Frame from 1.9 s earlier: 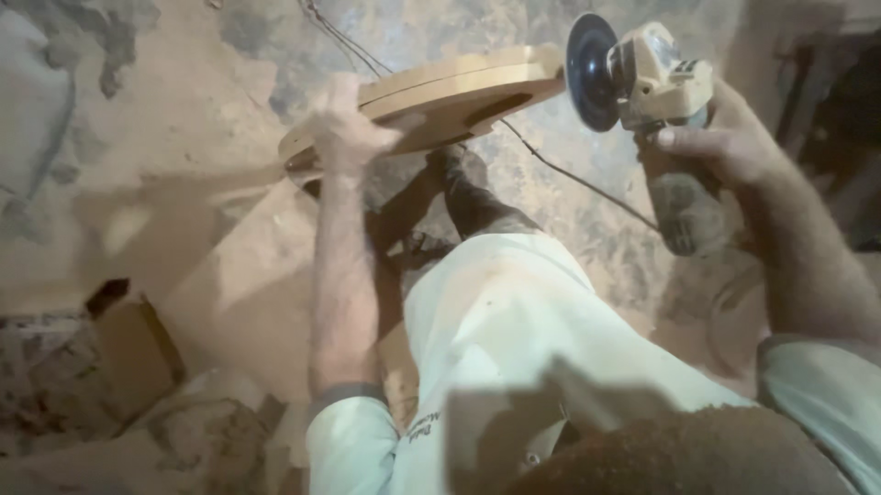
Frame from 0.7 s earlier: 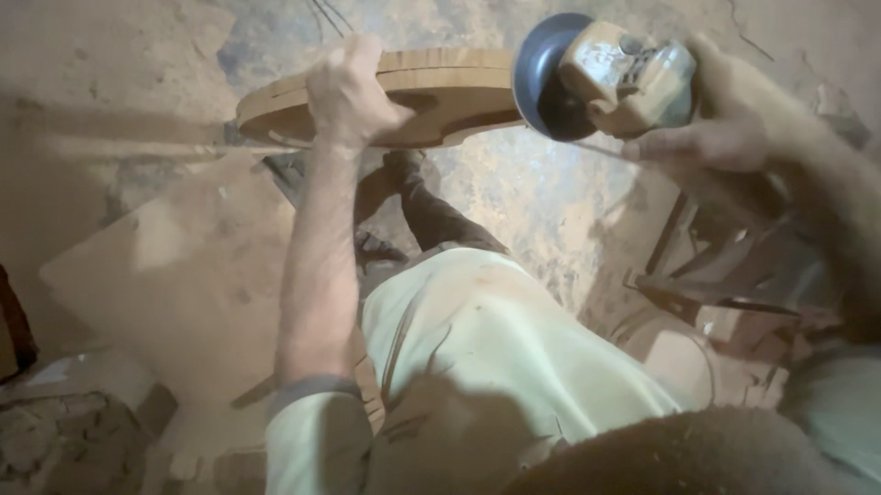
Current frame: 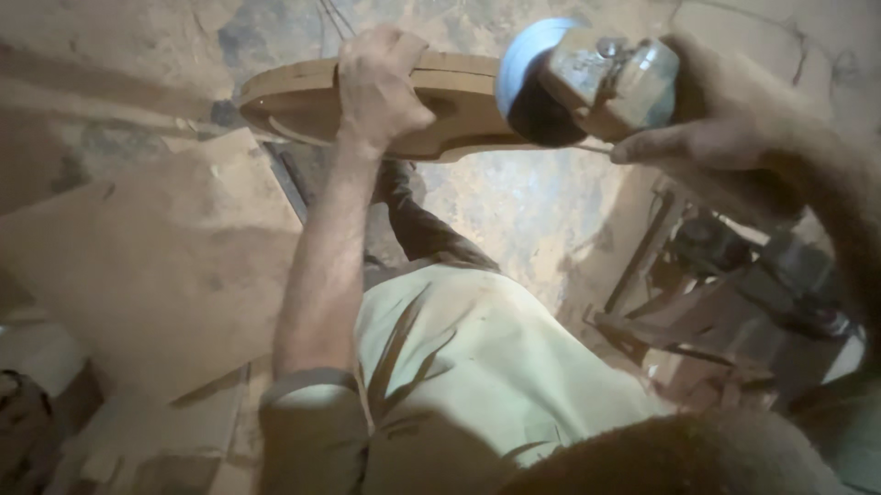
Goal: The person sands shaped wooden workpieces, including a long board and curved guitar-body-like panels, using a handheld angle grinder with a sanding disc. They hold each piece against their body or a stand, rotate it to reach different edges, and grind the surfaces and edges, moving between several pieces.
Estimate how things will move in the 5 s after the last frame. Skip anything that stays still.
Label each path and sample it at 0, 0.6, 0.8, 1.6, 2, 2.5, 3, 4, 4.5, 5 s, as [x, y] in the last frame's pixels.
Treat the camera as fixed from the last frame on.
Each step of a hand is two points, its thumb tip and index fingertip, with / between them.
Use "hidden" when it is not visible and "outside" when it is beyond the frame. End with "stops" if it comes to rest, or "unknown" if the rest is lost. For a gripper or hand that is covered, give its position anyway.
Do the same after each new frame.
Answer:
corded angle grinder with sanding disc: [626, 94] [660, 110] [669, 144] [601, 64] [653, 112] [655, 158] [578, 71] [636, 179] [612, 165] [544, 107]
curved double-layer wooden panel: [420, 107] [420, 109] [419, 105] [405, 107] [407, 107] [415, 109] [400, 104] [414, 107] [424, 108] [387, 109]
left hand: [437, 80]/[420, 51] [410, 77]/[394, 72] [427, 88]/[396, 69] [395, 88]/[380, 70] [387, 90]/[379, 72] [428, 115]/[370, 77] [397, 90]/[376, 66] [407, 111]/[364, 67] [359, 63]/[358, 70] [345, 64]/[339, 79]
right hand: [620, 159]/[643, 57] [660, 171]/[677, 87] [662, 182]/[674, 107] [604, 139]/[597, 50] [645, 171]/[655, 78] [648, 193]/[638, 152] [586, 146]/[581, 35] [622, 209]/[617, 162] [603, 209]/[620, 147] [559, 169]/[561, 118]

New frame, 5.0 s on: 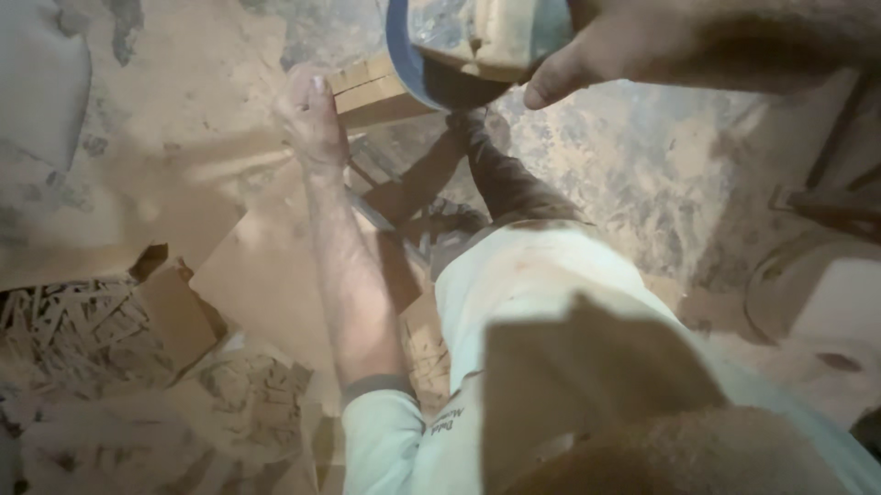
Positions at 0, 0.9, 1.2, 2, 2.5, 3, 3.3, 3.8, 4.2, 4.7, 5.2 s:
corded angle grinder with sanding disc: [507, 30] [669, 48] [684, 69] [672, 60] [652, 49] [692, 73] [687, 69] [585, 7] [500, 30] [641, 3] [715, 114]
curved double-layer wooden panel: [383, 94] [418, 75] [433, 74] [428, 76] [415, 83] [433, 80] [440, 71] [389, 90] [389, 94] [393, 86] [415, 90]
left hand: [319, 75]/[329, 87] [315, 84]/[330, 80] [306, 86]/[323, 84] [301, 91]/[319, 93] [308, 90]/[321, 90] [306, 91]/[321, 91] [310, 83]/[327, 83] [321, 68]/[335, 75] [328, 62]/[339, 83] [325, 72]/[333, 92] [293, 91]/[309, 92]
right hand: [545, 107]/[547, 25] [670, 99]/[676, 74] [682, 110]/[692, 60] [654, 91]/[645, 18] [657, 106]/[678, 31] [679, 106]/[672, 46] [682, 107]/[663, 41] [601, 83]/[588, 28] [544, 73]/[566, 26] [650, 75]/[638, 25] [713, 121]/[700, 63]

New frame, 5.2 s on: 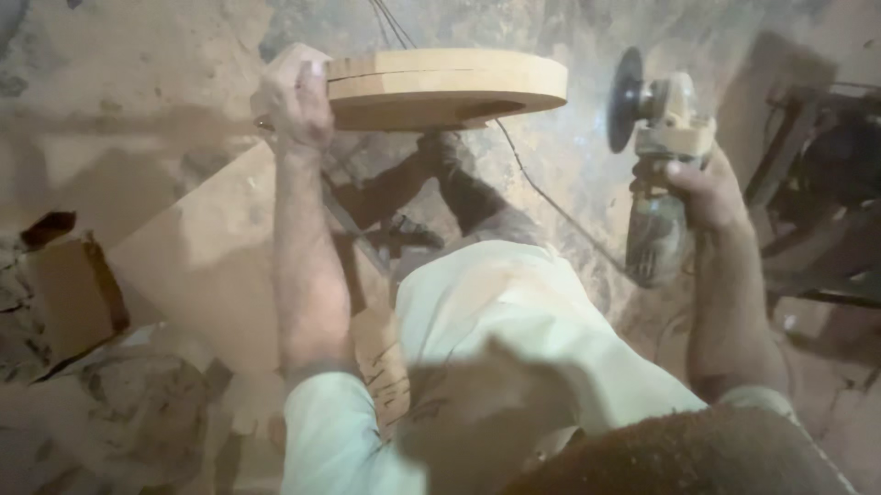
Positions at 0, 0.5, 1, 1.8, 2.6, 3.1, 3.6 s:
corded angle grinder with sanding disc: [665, 165] [703, 64] outside outside hidden hidden hidden
curved double-layer wooden panel: [424, 94] [392, 140] [353, 145] [287, 158] [331, 238] [340, 211] [356, 233]
left hand: [312, 66]/[323, 72] [399, 119]/[341, 107] [349, 193]/[236, 178] [300, 201]/[294, 244] [361, 278]/[380, 304] [352, 262]/[374, 300] [341, 278]/[339, 329]
right hand: [664, 169]/[657, 124] [741, 46]/[689, 44] outside outside outside outside [56, 40]/[15, 58]

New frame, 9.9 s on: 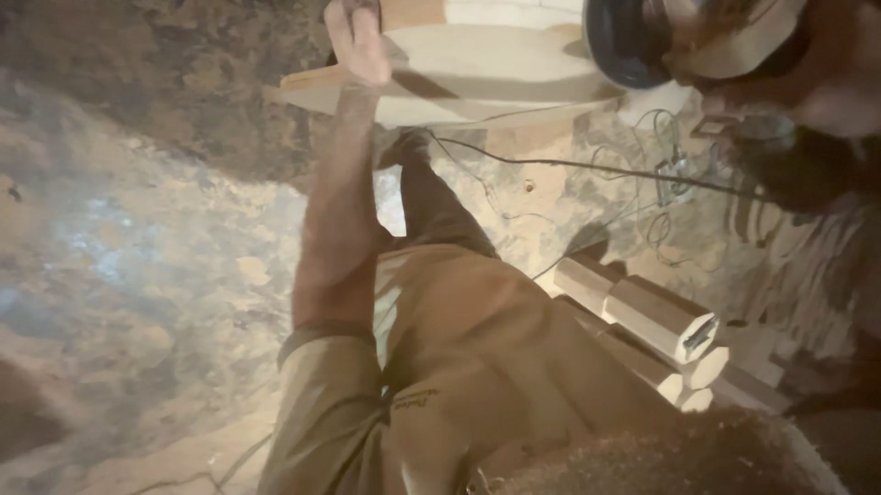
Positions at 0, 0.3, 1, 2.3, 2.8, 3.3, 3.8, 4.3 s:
corded angle grinder with sanding disc: [723, 62] [720, 100] [695, 67] outside [687, 47] [713, 107] [684, 102] [568, 59]
curved double-layer wooden panel: hidden [476, 58] [476, 54] hidden hidden hidden [465, 48] [403, 56]
right hand: [691, 96]/[691, 19] [694, 132]/[689, 80] [662, 78]/outside [671, 44]/[675, 15] [671, 93]/[671, 64] [691, 135]/[694, 69] [662, 135]/[682, 49] [576, 125]/[574, 104]

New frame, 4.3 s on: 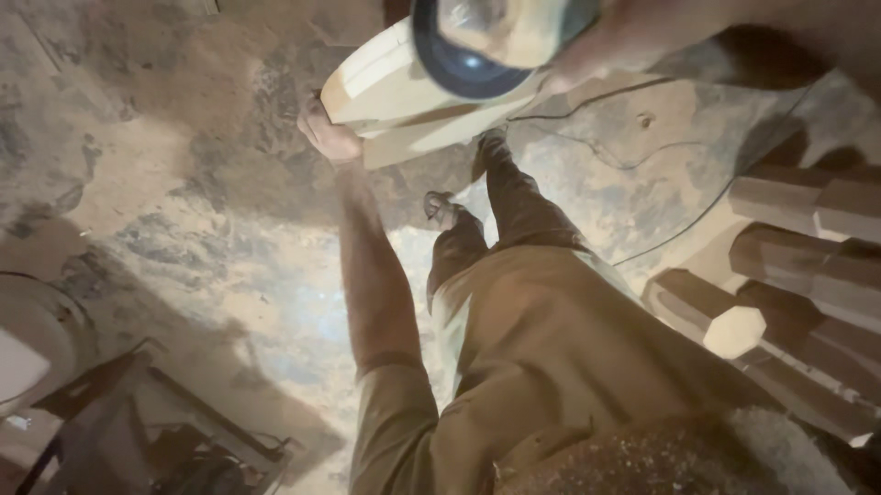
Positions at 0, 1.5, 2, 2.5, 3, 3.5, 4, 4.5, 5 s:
corded angle grinder with sanding disc: [530, 30] [670, 136] [607, 139] [592, 133] [594, 146] [585, 143] [593, 149] [595, 140] [597, 121]
curved double-layer wooden panel: [410, 103] [431, 108] [426, 111] [409, 122] [420, 122] [426, 116] [420, 116] [420, 121] [416, 127]
left hand: [319, 82]/[301, 66] [289, 95]/[293, 112] [313, 101]/[316, 107] [305, 114]/[311, 120] [298, 117]/[303, 123] [323, 108]/[326, 114] [337, 101]/[340, 106] [341, 117]/[347, 122] [346, 121]/[340, 134]
right hand: [566, 90]/[569, 62] [670, 138]/[656, 95] [596, 155]/[596, 93] [568, 159]/[577, 74] [584, 149]/[596, 92] [585, 163]/[591, 102] [589, 182]/[588, 113] [596, 179]/[599, 107] [591, 175]/[594, 68]

